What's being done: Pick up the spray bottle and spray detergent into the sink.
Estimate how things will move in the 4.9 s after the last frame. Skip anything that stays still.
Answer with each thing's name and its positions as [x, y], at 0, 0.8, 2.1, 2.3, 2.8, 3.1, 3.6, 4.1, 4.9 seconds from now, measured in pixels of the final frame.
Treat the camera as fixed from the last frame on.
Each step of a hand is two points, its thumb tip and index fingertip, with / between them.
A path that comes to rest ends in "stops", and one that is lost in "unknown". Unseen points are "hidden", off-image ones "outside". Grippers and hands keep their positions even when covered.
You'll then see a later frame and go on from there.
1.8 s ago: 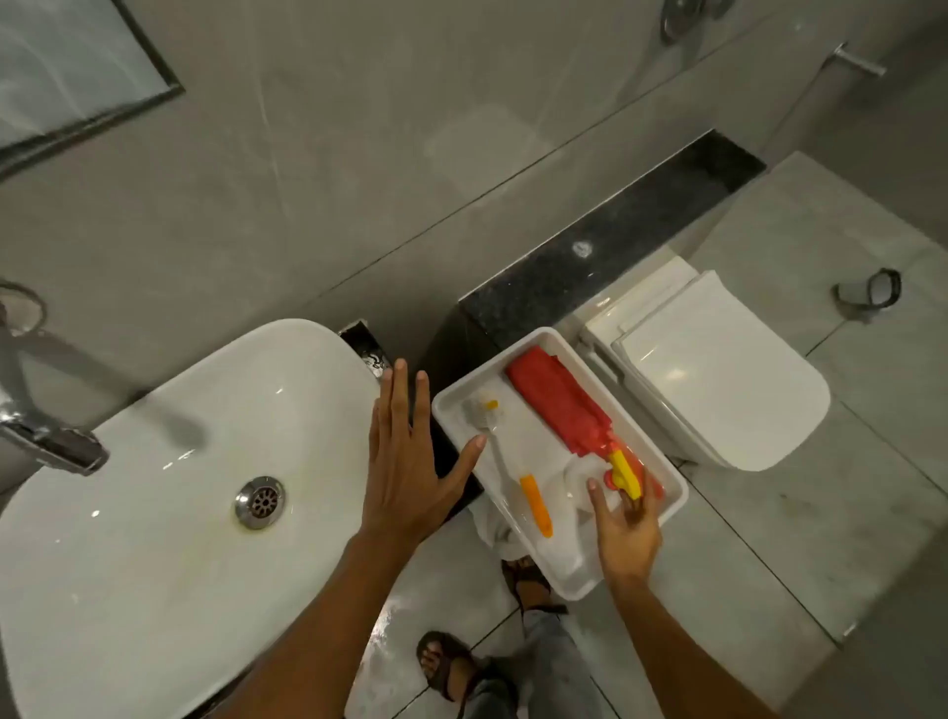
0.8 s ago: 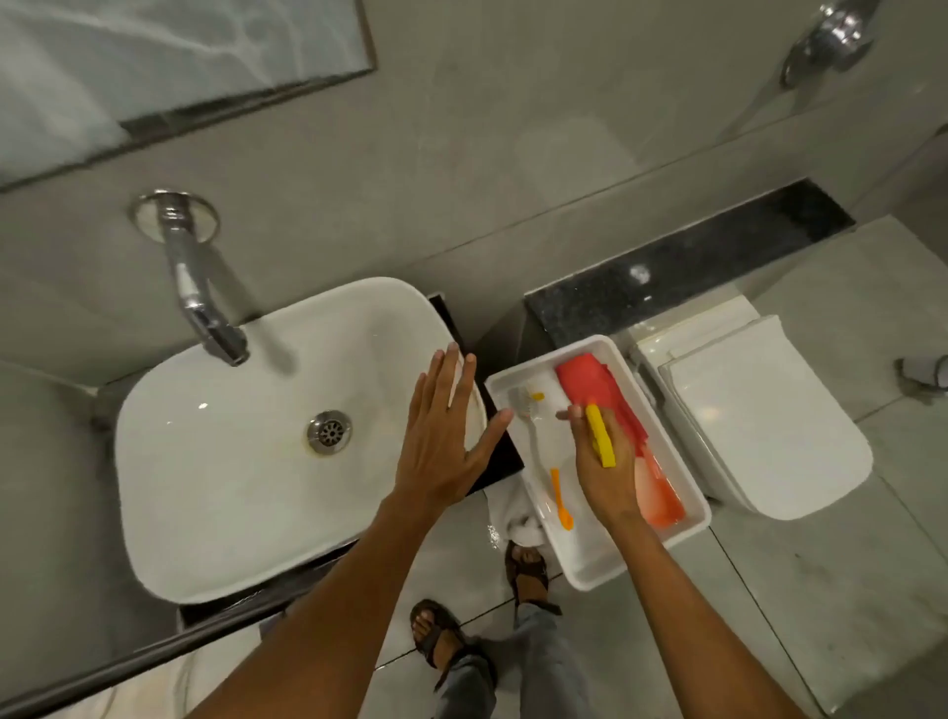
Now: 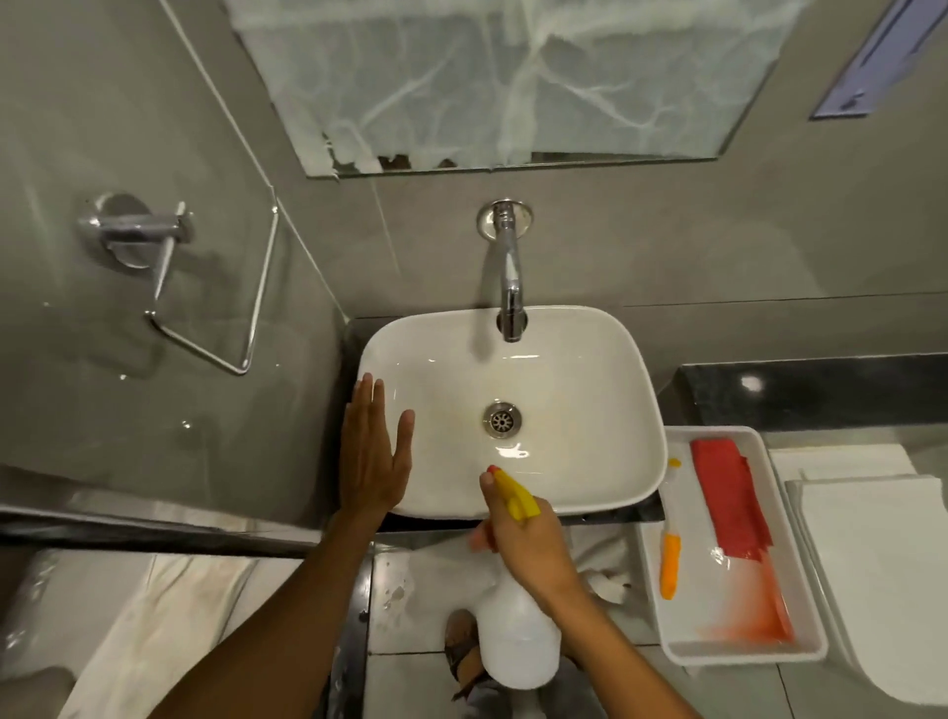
white spray bottle with yellow and red trigger: [517, 600] [501, 535] [569, 543] [570, 576] [503, 583] [492, 531] [561, 502] [585, 564] [484, 566]
right hand: [490, 474]/[471, 500] [509, 420]/[486, 455] [573, 425]/[552, 456] [570, 446]/[555, 486] [487, 451]/[479, 494] [485, 412]/[475, 446] [574, 390]/[552, 418] [584, 446]/[567, 485] [457, 438]/[451, 483]

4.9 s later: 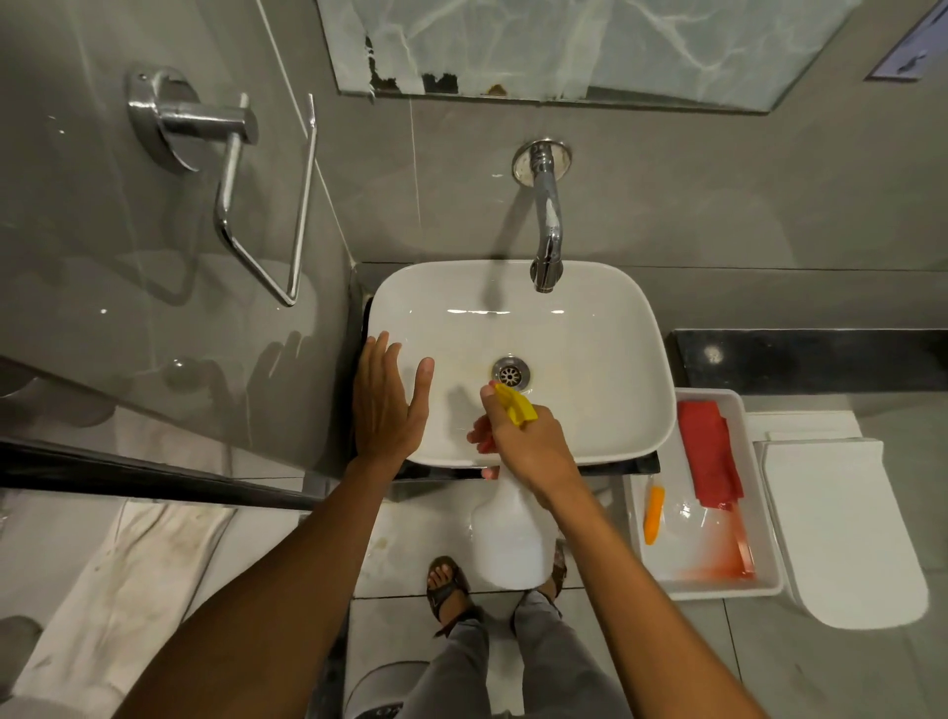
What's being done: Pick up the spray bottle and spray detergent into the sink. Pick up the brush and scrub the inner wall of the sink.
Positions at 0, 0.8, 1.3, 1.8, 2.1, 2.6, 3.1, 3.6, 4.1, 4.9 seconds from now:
white spray bottle with yellow and red trigger: [511, 511] [561, 471] [662, 501] [745, 521] [729, 519] [712, 523] stops
scrub brush with orange handle: [655, 491] [655, 491] [655, 491] [655, 491] [655, 491] [655, 491] [655, 491] [651, 472] [728, 436] [503, 386]
left hand: [425, 363]/[400, 345] [428, 361]/[399, 344] [446, 367]/[410, 346] [689, 392]/[656, 360] [706, 423]/[690, 375] [682, 421]/[685, 380] [686, 424]/[681, 381] [686, 422]/[681, 380] [634, 391]/[601, 351] [421, 353]/[401, 340]
right hand: [489, 387]/[479, 432] [578, 352]/[552, 397] [706, 420]/[667, 435] [793, 470]/[782, 473] [766, 484]/[772, 490] [731, 496]/[751, 496] [660, 509]/[672, 510] [661, 485]/[668, 488] [741, 445]/[723, 458] [510, 402]/[505, 404]

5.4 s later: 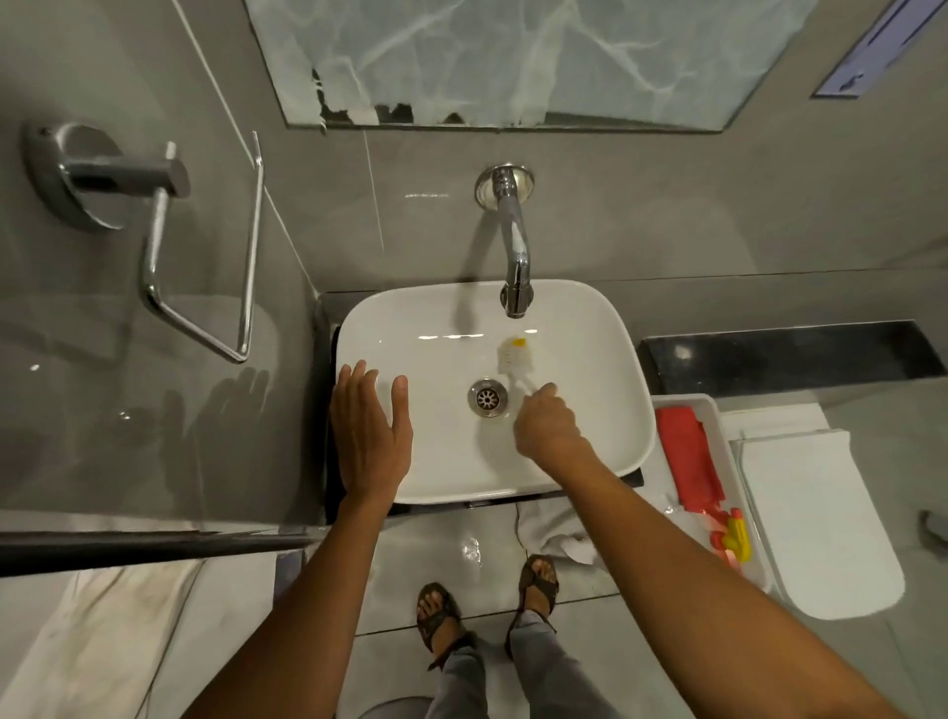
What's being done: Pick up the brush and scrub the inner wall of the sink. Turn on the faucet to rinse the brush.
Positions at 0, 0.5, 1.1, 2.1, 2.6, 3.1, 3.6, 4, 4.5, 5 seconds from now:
scrub brush with orange handle: [530, 388] [414, 432] [498, 485] [537, 450] [481, 353] [457, 510] [483, 477] [552, 448] [563, 464] [571, 458]
left hand: [398, 380]/[375, 374] [390, 378]/[372, 374] [393, 378]/[375, 373] [394, 378]/[375, 378] [387, 378]/[377, 383] [380, 378]/[376, 386] [452, 358]/[432, 375] [550, 291]/[505, 323] [534, 295]/[506, 310] [524, 308]/[499, 318]
right hand: [528, 416]/[546, 403] [432, 455]/[441, 456] [521, 507]/[517, 506] [553, 463]/[567, 473] [499, 366]/[515, 363] [498, 532]/[491, 531] [482, 451]/[491, 491] [533, 433]/[540, 457] [538, 450]/[545, 473] [541, 452]/[542, 472]

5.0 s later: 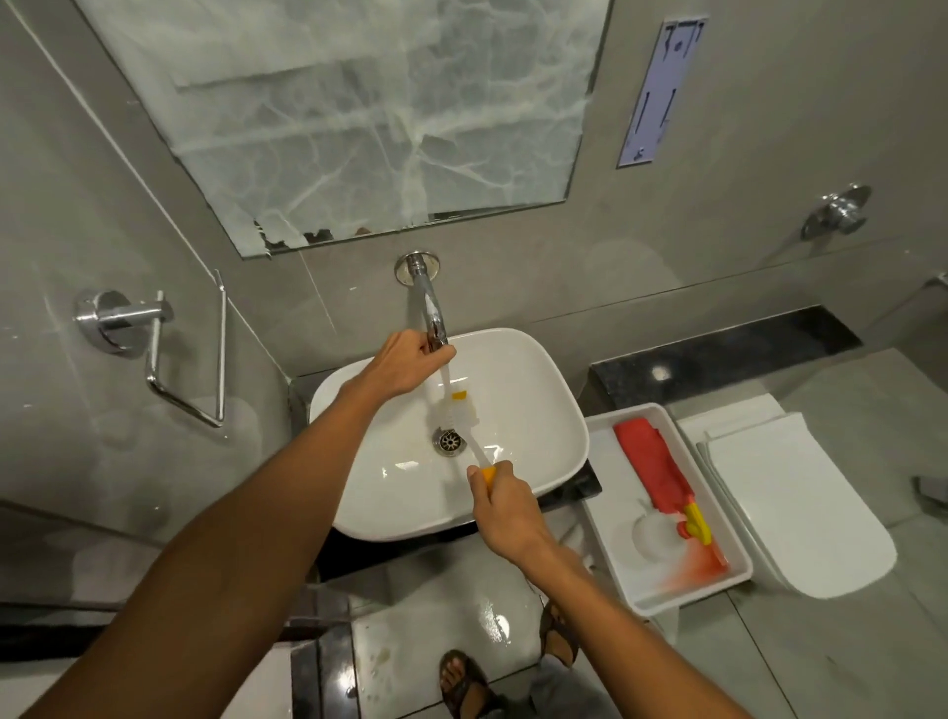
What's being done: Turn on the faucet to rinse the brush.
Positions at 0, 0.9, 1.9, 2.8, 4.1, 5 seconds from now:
scrub brush with orange handle: [478, 455] [475, 460] [485, 469] [487, 456] [531, 434] [619, 482]
left hand: [447, 355]/[427, 366] [445, 356]/[440, 347] [446, 358]/[443, 350] [445, 353]/[445, 348] [451, 364]/[436, 418] [622, 424]/[573, 378]
right hand: [476, 465]/[485, 484] [473, 470]/[484, 489] [490, 473]/[496, 497] [493, 460]/[495, 488] [528, 443]/[532, 461] [622, 493]/[624, 505]

